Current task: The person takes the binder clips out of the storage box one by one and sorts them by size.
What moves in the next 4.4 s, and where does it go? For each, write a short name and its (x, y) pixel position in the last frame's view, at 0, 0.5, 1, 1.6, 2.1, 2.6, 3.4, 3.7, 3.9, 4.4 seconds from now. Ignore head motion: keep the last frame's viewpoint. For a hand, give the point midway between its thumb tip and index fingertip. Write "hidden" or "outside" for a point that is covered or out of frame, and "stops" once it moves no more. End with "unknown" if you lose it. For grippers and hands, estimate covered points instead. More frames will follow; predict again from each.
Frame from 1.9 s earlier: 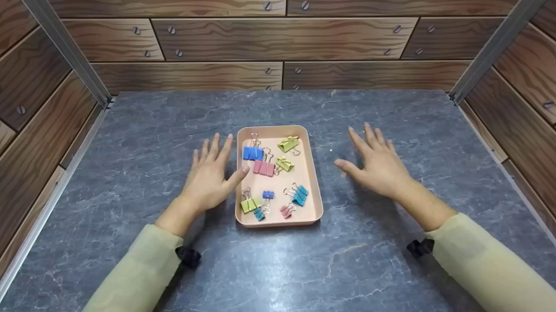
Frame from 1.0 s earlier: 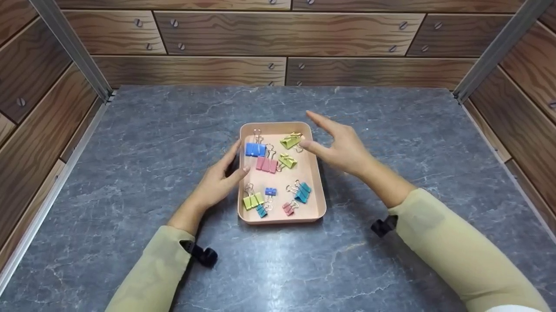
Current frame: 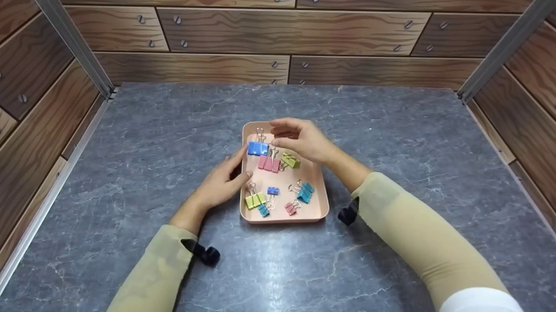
large pink binder clip: (269, 163) (269, 163) (270, 163) (271, 160) (288, 137) (329, 131) (333, 139) stops
right hand: (279, 139) (277, 146) (277, 150) (278, 147) (297, 125) (336, 117) (340, 126) stops

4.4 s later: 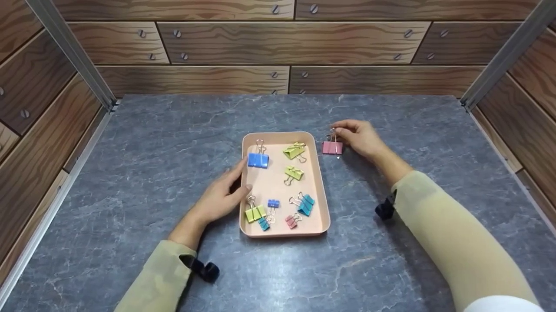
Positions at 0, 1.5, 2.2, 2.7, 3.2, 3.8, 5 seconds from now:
large blue binder clip: (258, 160) (258, 160) (258, 160) (258, 160) (258, 160) (257, 161) (307, 125)
right hand: (341, 134) (293, 121) (274, 133) (272, 140) (267, 148) (265, 151) (315, 114)

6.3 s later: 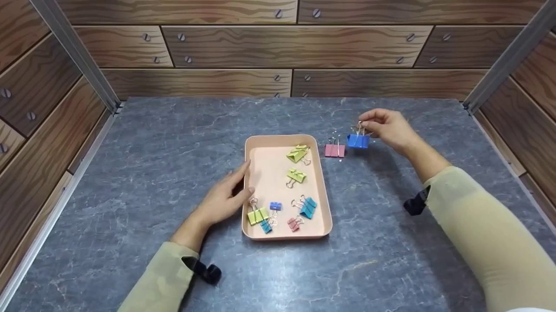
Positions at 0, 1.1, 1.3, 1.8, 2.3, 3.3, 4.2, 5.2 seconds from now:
large blue binder clip: (358, 140) (360, 149) stops
right hand: (367, 128) (368, 136) (367, 136) (366, 137) (366, 138) (376, 121) (333, 123) (313, 145)

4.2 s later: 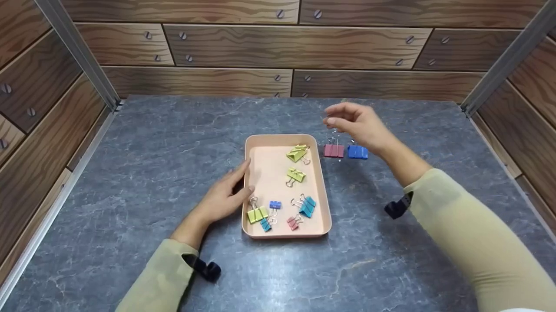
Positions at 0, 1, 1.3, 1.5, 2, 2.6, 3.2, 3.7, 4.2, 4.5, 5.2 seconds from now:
large yellow-green binder clip: (297, 153) (297, 153) (297, 153) (297, 153) (297, 153) (295, 154) (296, 153) (292, 147) (292, 146) (306, 153) (347, 134)
right hand: (333, 123) (313, 145) (310, 149) (310, 151) (309, 151) (308, 154) (309, 151) (306, 147) (308, 142) (316, 139) (358, 119)

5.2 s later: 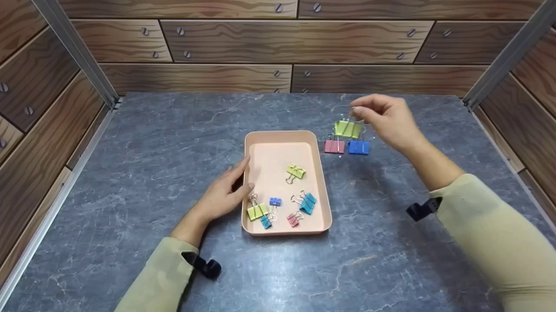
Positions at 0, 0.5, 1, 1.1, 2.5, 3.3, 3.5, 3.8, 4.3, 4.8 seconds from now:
large yellow-green binder clip: (347, 129) (376, 125) (387, 128) (389, 130) (387, 142) (384, 147) stops
right hand: (359, 114) (387, 111) (397, 114) (399, 116) (396, 129) (392, 133) (392, 134) (391, 134) (390, 134) (396, 130)

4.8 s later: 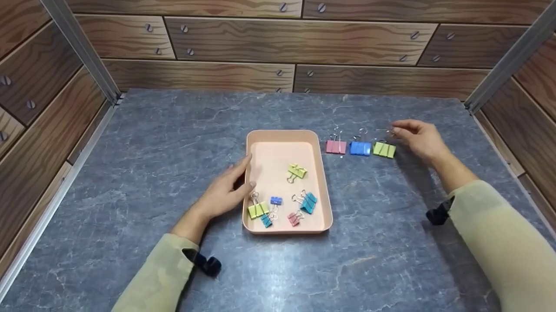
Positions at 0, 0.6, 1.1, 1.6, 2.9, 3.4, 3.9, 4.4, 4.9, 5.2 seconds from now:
medium teal binder clip: (308, 203) (308, 203) (308, 203) (308, 203) (308, 203) (308, 203) (308, 206) (308, 206) (303, 197) (306, 189)
right hand: (398, 131) (387, 111) (336, 141) (313, 176) (309, 197) (308, 199) (308, 199) (308, 200) (307, 190) (310, 182)

